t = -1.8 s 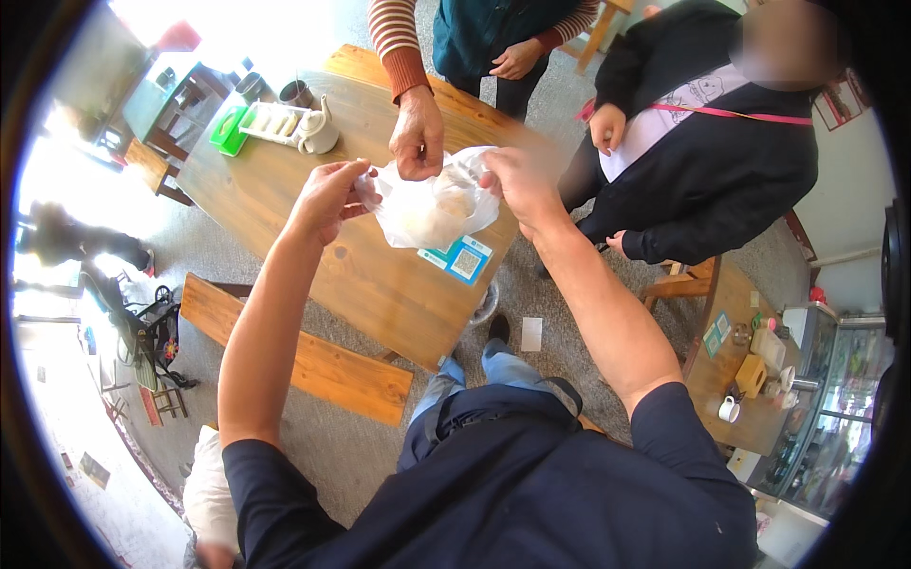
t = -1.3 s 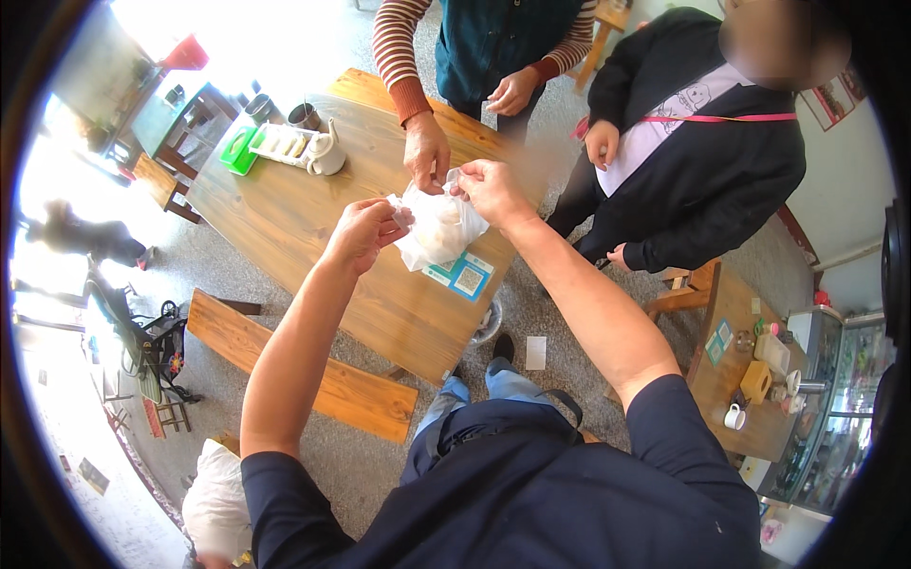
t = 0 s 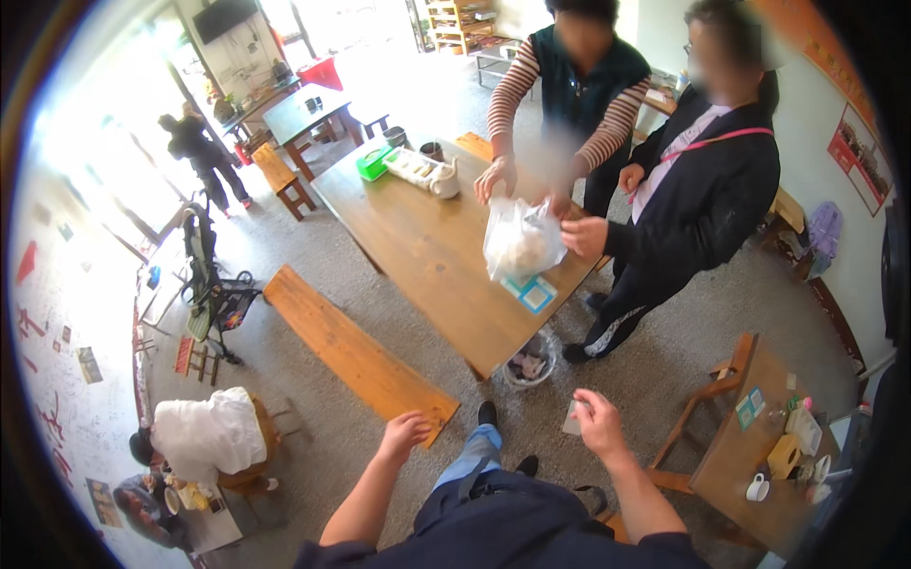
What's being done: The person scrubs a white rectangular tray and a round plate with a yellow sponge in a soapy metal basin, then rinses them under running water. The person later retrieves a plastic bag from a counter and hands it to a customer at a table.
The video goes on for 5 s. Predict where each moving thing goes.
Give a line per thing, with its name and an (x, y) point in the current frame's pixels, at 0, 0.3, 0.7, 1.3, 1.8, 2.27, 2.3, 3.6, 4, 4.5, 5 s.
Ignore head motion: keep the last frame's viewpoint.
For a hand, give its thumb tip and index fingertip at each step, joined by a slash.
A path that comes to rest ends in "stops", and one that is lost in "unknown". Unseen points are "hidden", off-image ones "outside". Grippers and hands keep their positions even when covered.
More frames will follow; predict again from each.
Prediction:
left hand: (419, 418)/(423, 413) (457, 420)/(462, 412) (443, 484)/(450, 478) (395, 509)/(396, 506) (423, 534)/(422, 530) (430, 540)/(428, 535) (428, 540)/(427, 535) outside/(476, 565) outside outside outside
right hand: (579, 406)/(579, 396) (590, 445)/(590, 433) (575, 535)/(578, 526) (587, 561)/(587, 562) (598, 560)/(594, 565) (605, 554)/(604, 559) (604, 552)/(604, 557) outside outside unknown

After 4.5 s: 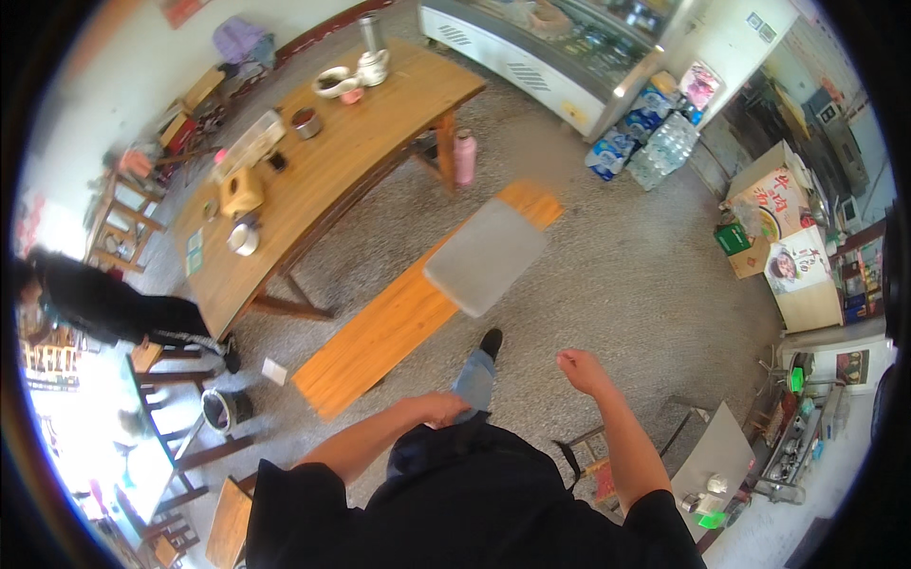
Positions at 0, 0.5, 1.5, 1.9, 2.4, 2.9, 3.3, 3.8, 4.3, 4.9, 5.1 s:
left hand: (452, 419)/(465, 406) (558, 290)/(560, 294) (495, 44)/(491, 45) (444, 70)/(439, 77) (382, 46)/(381, 51) (347, 12)/(345, 17) (341, 9)/(339, 12) outside outside outside outside
right hand: (561, 358)/(563, 360) (651, 433)/(654, 434) (627, 127)/(634, 134) (548, 36)/(552, 39) outside/(466, 1) outside outside outside outside outside outside

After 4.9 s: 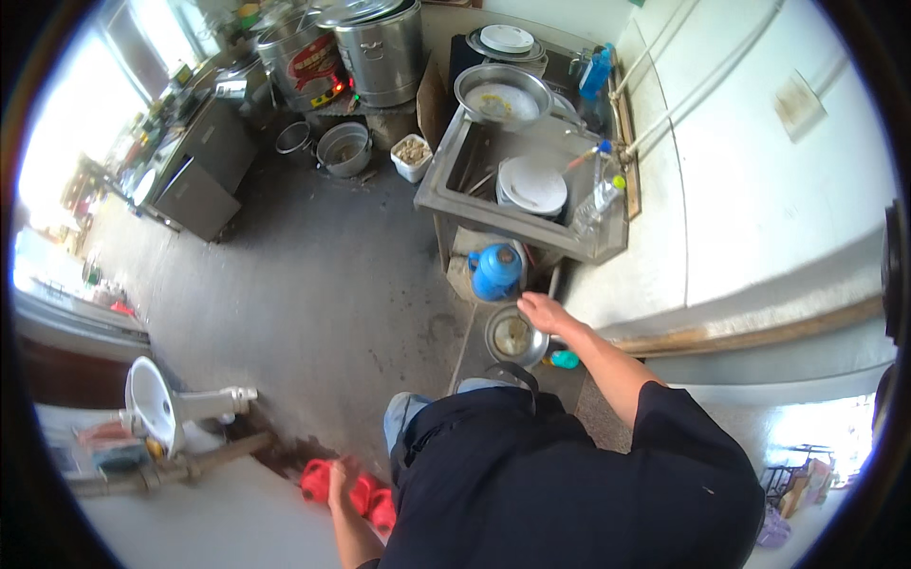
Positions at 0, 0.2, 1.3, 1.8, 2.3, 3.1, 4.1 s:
yellow sponge: (494, 102) (494, 102) (506, 113) (512, 124) (504, 113) (511, 118) (526, 66)
round white patterned plate: (507, 38) (507, 38) (507, 38) (509, 46) (507, 48) (505, 42) (508, 69)
left hand: (353, 462)/(351, 461) (321, 426)/(324, 430) (381, 76)/(381, 82) (491, 45)/(479, 51) (487, 44)/(485, 43) (484, 33)/(481, 32) (508, 60)/(521, 59)
right hand: (518, 300)/(523, 301) (513, 172)/(522, 169) (513, 113)/(514, 117) (500, 124)/(518, 124) (496, 118)/(512, 119) (496, 125)/(511, 125) (523, 72)/(532, 75)

